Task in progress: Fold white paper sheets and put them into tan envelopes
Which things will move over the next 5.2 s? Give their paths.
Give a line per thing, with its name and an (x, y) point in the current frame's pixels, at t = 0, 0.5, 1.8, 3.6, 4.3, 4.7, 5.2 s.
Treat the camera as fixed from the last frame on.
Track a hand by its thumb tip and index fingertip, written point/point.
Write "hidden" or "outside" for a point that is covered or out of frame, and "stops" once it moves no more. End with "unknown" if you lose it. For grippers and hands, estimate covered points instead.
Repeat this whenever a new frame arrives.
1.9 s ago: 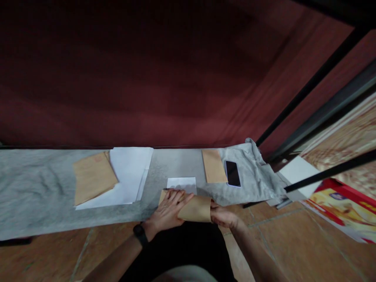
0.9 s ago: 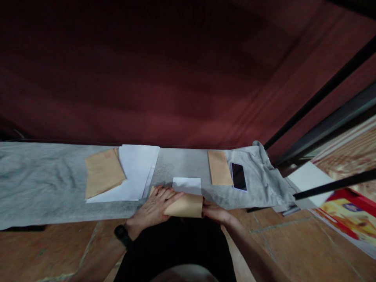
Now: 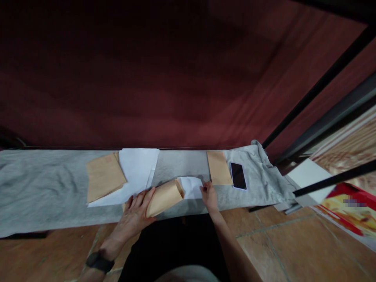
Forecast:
tan envelope: (157, 201) (159, 200) (176, 197) (180, 182) (182, 177) (179, 178) (179, 178)
left hand: (150, 214)/(153, 189) (153, 213)/(155, 188) (169, 210)/(172, 186) (187, 201)/(184, 198) (178, 193)/(178, 189) (173, 191)/(172, 187) (187, 171)/(189, 163)
right hand: (202, 186)/(203, 187) (210, 187)/(208, 187) (196, 194)/(192, 195) (195, 195)/(195, 189) (198, 192)/(197, 190) (193, 197)/(187, 190) (192, 195)/(186, 190)

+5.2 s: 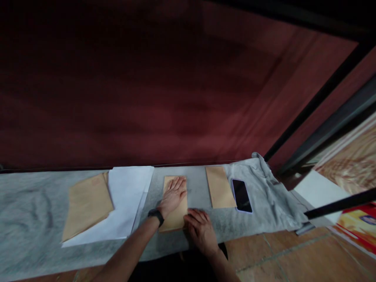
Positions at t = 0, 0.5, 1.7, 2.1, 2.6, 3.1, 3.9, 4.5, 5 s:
tan envelope: (175, 202) (175, 201) (175, 198) (174, 201) (175, 202) (176, 202) (175, 199) (184, 187) (186, 200)
left hand: (185, 192)/(187, 182) (184, 208)/(186, 194) (173, 233)/(182, 222) (173, 231)/(182, 222) (173, 222)/(180, 216) (188, 194)/(188, 183) (166, 225)/(166, 212) (173, 210)/(173, 200) (178, 222)/(173, 211)
right hand: (191, 225)/(183, 218) (190, 224)/(183, 219) (183, 220)/(178, 210) (186, 226)/(180, 224) (177, 239)/(176, 223) (175, 243)/(172, 227) (175, 242)/(174, 226) (186, 219)/(183, 214) (186, 227)/(184, 237)

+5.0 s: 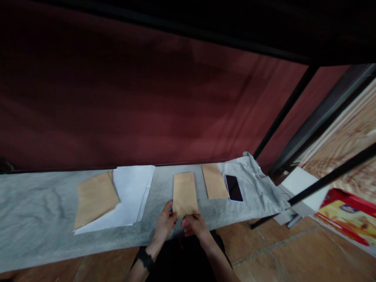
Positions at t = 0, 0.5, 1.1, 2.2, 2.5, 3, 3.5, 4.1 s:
left hand: (177, 211)/(173, 203) (188, 201)/(190, 193) (192, 193)/(195, 184) (187, 232)/(196, 217) (186, 233)/(195, 217) (181, 234)/(190, 218) (177, 222)/(178, 210) (178, 220)/(179, 210)
right hand: (185, 212)/(184, 222) (188, 223)/(187, 209) (190, 221)/(187, 210) (186, 191)/(186, 183) (188, 203)/(188, 192) (194, 230)/(192, 213) (193, 226)/(192, 213) (209, 202)/(212, 192)

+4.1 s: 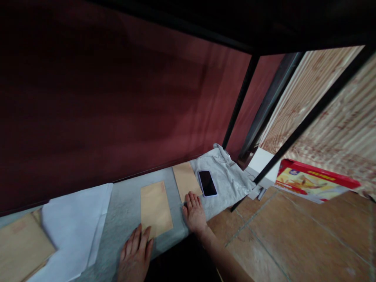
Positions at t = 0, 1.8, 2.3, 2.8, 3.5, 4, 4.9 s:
tan envelope: (156, 208) (172, 202) (184, 188) (162, 208) (160, 206) stops
left hand: (148, 243)/(149, 229) (172, 226)/(168, 219) (163, 223)/(164, 221) (159, 221)/(153, 212) (171, 195)/(170, 186) (170, 210)/(171, 197) (154, 239)/(157, 227)

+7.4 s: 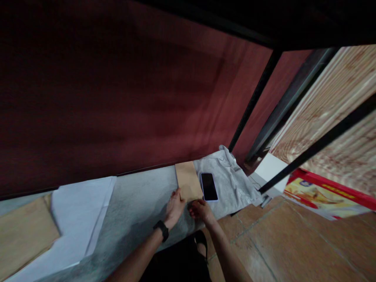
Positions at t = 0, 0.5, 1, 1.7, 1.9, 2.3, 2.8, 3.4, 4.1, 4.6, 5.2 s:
white paper sheet: (78, 219) (78, 219) (74, 221) (68, 229) (89, 223) (131, 215) (143, 209) stops
left hand: (181, 200)/(182, 191) (161, 217)/(164, 206) (88, 248)/(77, 244) (74, 250)/(81, 242) (118, 237)/(124, 230) (151, 235)/(160, 224) (141, 237)/(136, 223) (142, 237)/(140, 221) (139, 235)/(137, 220) (140, 225)/(134, 211) (136, 227)/(130, 213)
right hand: (192, 201)/(192, 205) (189, 219)/(185, 218) (166, 226)/(165, 214) (165, 227)/(163, 215) (165, 226)/(164, 215) (162, 211)/(160, 209) (170, 211)/(168, 204) (147, 224)/(147, 212) (148, 219)/(149, 207) (156, 217)/(160, 203) (151, 216)/(153, 203)

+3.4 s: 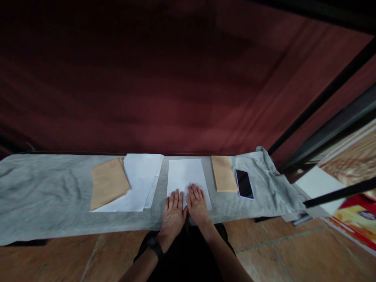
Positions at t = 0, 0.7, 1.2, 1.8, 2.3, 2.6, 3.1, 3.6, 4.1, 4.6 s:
left hand: (185, 207)/(183, 194) (182, 204)/(181, 193) (183, 197)/(178, 185) (180, 197)/(175, 185) (184, 171)/(185, 163) (181, 170)/(178, 162) (179, 169)/(174, 162) (182, 177)/(179, 168) (176, 209)/(173, 194) (176, 210)/(173, 195)
right hand: (189, 198)/(189, 189) (190, 194)/(190, 185) (195, 195)/(199, 184) (192, 193)/(193, 183) (186, 167)/(186, 162) (192, 167)/(195, 160) (193, 169)/(197, 162) (193, 198)/(196, 187) (199, 206)/(202, 193) (201, 209)/(199, 195)

